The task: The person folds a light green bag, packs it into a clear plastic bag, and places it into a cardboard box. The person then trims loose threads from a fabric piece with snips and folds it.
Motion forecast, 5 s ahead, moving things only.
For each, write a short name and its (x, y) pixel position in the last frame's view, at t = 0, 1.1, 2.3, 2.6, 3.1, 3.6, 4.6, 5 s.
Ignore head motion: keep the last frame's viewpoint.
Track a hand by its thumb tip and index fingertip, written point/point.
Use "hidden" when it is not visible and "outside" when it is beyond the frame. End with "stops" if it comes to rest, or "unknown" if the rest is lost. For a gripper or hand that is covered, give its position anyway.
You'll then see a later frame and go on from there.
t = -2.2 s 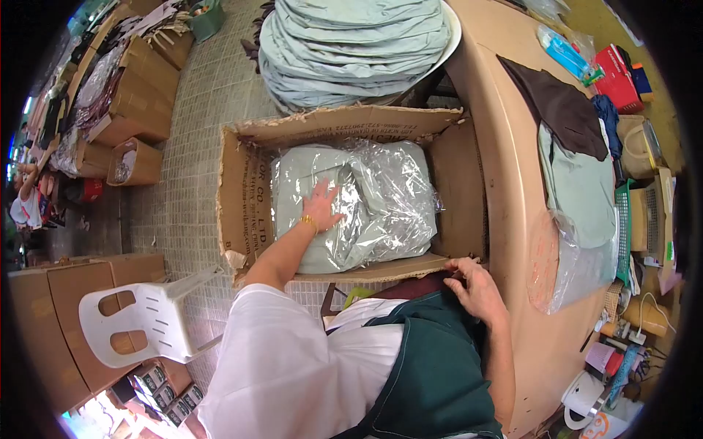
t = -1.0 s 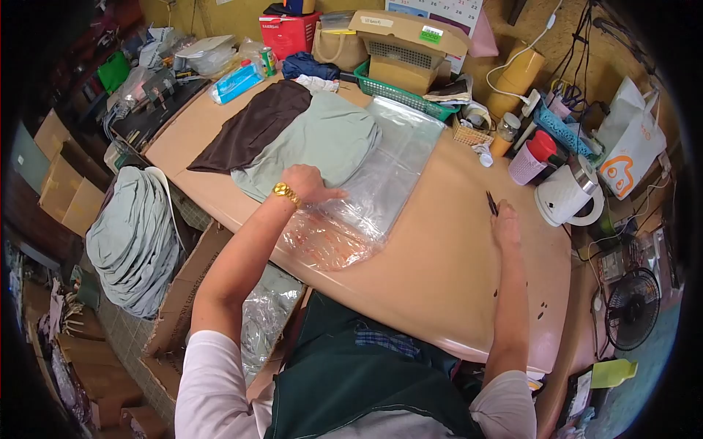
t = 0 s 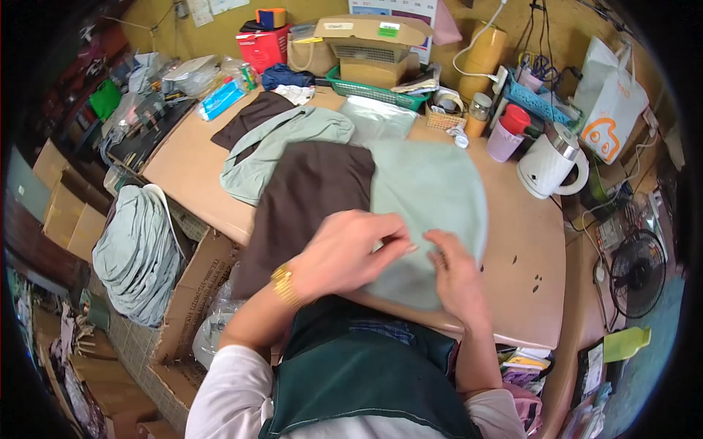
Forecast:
light green bag with dark brown lining: (362, 214) (420, 266) (428, 260) stops
small black thread snips: hidden (481, 233) (473, 223) (467, 223) (459, 252) (458, 251) (460, 246) (465, 245)
left hand: (406, 250)/(397, 242) (423, 284)/(427, 244) (414, 224)/(415, 242) (448, 261)/(439, 239) (442, 253)/(439, 237) (442, 252)/(438, 237) (444, 253)/(441, 253) (439, 244)/(438, 251)
right hand: (431, 252)/(428, 238) (482, 237)/(482, 223) (467, 222)/(468, 222) (455, 221)/(452, 228) (451, 253)/(451, 249) (449, 249)/(448, 246) (444, 248)/(451, 240) (458, 255)/(465, 243)

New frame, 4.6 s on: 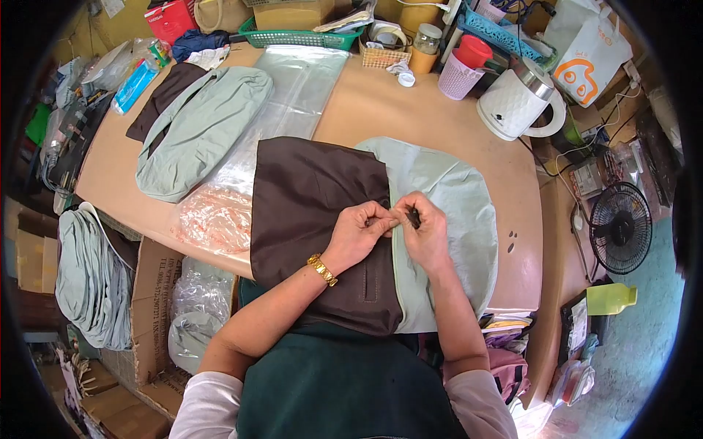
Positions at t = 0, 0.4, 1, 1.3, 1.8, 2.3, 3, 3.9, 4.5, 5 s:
light green bag with dark brown lining: (373, 234) (374, 234) (375, 235) (375, 235) (373, 236) (400, 243) (407, 256) (401, 285) (407, 284) (403, 297)
small black thread snips: (413, 217) (418, 219) (418, 222) (417, 227) (436, 201) (464, 211) (384, 156) (396, 209) (393, 210) (371, 199)
left hand: (394, 223)/(391, 223) (386, 213)/(386, 221) (388, 217)/(386, 223) (390, 223)/(386, 228) (174, 164)/(180, 156) (234, 189)/(210, 164) (199, 164)/(196, 172) (306, 189)/(317, 187) (286, 207)/(282, 191) (291, 184)/(298, 202)
right hand: (393, 218)/(401, 207) (412, 228)/(419, 213) (414, 228)/(430, 219) (410, 231)/(426, 221) (428, 205)/(440, 195) (461, 211)/(466, 206) (358, 162)/(372, 170) (365, 201)/(386, 204) (369, 202)/(379, 197) (363, 215)/(379, 191)

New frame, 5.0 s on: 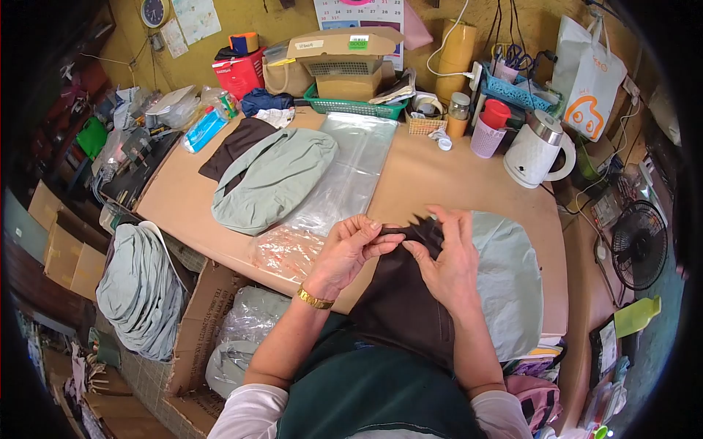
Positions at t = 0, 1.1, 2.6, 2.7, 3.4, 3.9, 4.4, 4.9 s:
small black thread snips: (426, 227) (437, 230) (405, 229) (415, 232) (438, 233) (442, 232) (435, 231) (405, 234)
left hand: (373, 219)/(376, 231) (377, 222)/(380, 233) (383, 224)/(387, 232) (383, 225)/(387, 233) (392, 229)/(390, 231) (403, 237)/(400, 232) (379, 224)/(379, 234) (379, 221)/(379, 235)
right hand: (421, 238)/(431, 221) (411, 236)/(423, 232) (410, 239)/(412, 227) (411, 237)/(417, 223) (418, 231)/(429, 229) (421, 230)/(433, 229) (416, 230)/(428, 226) (408, 241)/(419, 235)

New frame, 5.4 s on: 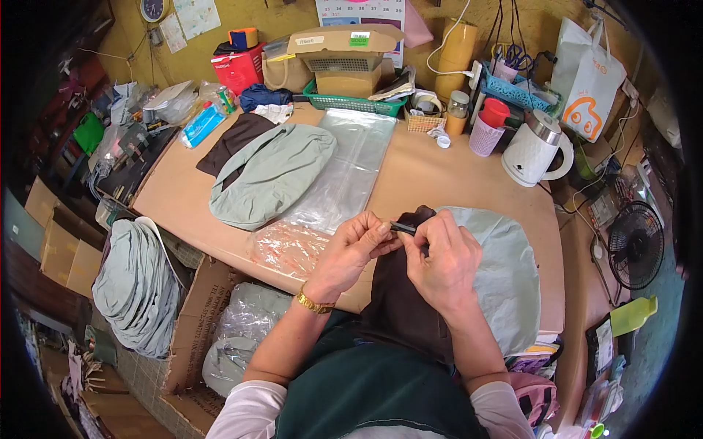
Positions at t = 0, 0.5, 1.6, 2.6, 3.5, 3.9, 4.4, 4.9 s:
light green bag with dark brown lining: (453, 285) (450, 282) (448, 275) (444, 276) (439, 278) (436, 283) (436, 281) (458, 266)
small black thread snips: (405, 229) (406, 232) (449, 216) (470, 207) (434, 211) (397, 239) (445, 229) (476, 214)
left hand: (382, 224)/(381, 238) (374, 217)/(374, 231) (359, 214)/(356, 225) (300, 204)/(307, 229) (370, 227)/(378, 237) (368, 227)/(377, 236) (373, 241)/(369, 249) (399, 227)/(377, 209)
right hand: (409, 238)/(424, 238) (409, 240)/(425, 237) (430, 206)/(442, 216) (453, 196)/(462, 209) (427, 214)/(443, 196) (400, 247)/(409, 239) (431, 235)/(443, 221) (472, 215)/(482, 206)

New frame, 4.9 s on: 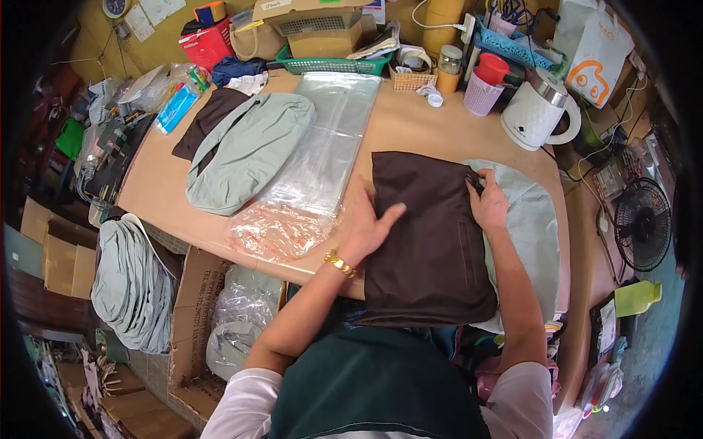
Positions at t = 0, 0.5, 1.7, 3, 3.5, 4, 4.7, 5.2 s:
light green bag with dark brown lining: (456, 241) (464, 240) (465, 242) (466, 242) (467, 244) (466, 242) (466, 243) (475, 234)
small black thread snips: (475, 182) (482, 172) (418, 216) (434, 165) (433, 168) (423, 170) (424, 168) (442, 150)
left hand: (387, 201)/(361, 180) (283, 229)/(285, 226) (372, 172)/(355, 171) (362, 174)/(363, 184) (394, 178)/(391, 189) (382, 167)/(375, 166) (325, 152)/(339, 157) (342, 253)/(338, 270)
right hand: (470, 183)/(481, 173) (478, 174)/(483, 168) (419, 218)/(425, 214) (417, 162)/(418, 169) (415, 165)/(416, 173) (406, 167)/(411, 179) (409, 164)/(414, 178) (429, 146)/(435, 149)

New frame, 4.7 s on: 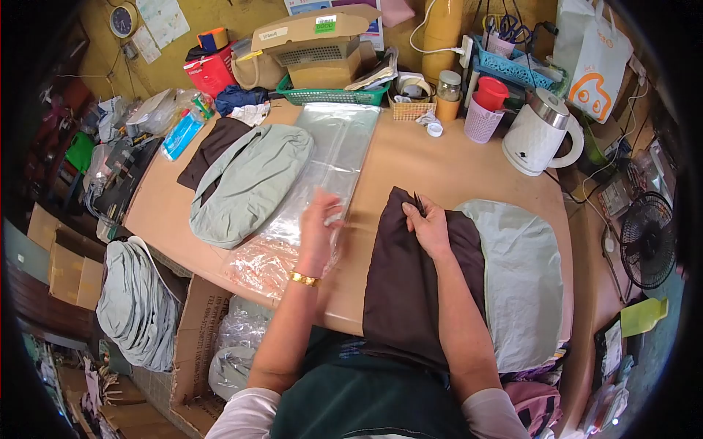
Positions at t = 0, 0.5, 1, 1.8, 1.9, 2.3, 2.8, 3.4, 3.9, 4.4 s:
light green bag with dark brown lining: (461, 281) (473, 268) (470, 271) (469, 270) (469, 268) (469, 272) (468, 272) (461, 268) (462, 268) (469, 255)
small black thread snips: (420, 205) (439, 183) (432, 248) (411, 222) (408, 222) (423, 219) (421, 219) (397, 225) (391, 226) (423, 196)
left hand: (318, 193)/(333, 196) (336, 292)/(332, 308) (396, 238)/(364, 211) (370, 222)/(369, 229) (347, 211)/(350, 218) (385, 218)/(387, 224) (395, 220)/(394, 223) (373, 217)/(378, 222) (375, 217)/(377, 225) (391, 274)/(385, 274)
right hand: (403, 202)/(410, 215) (426, 180)/(433, 183) (430, 251)/(438, 229) (406, 221)/(415, 209) (412, 224)/(416, 214) (416, 218)/(421, 212) (412, 213)/(420, 213) (396, 229)/(400, 218) (392, 229)/(394, 223) (411, 194)/(426, 185)

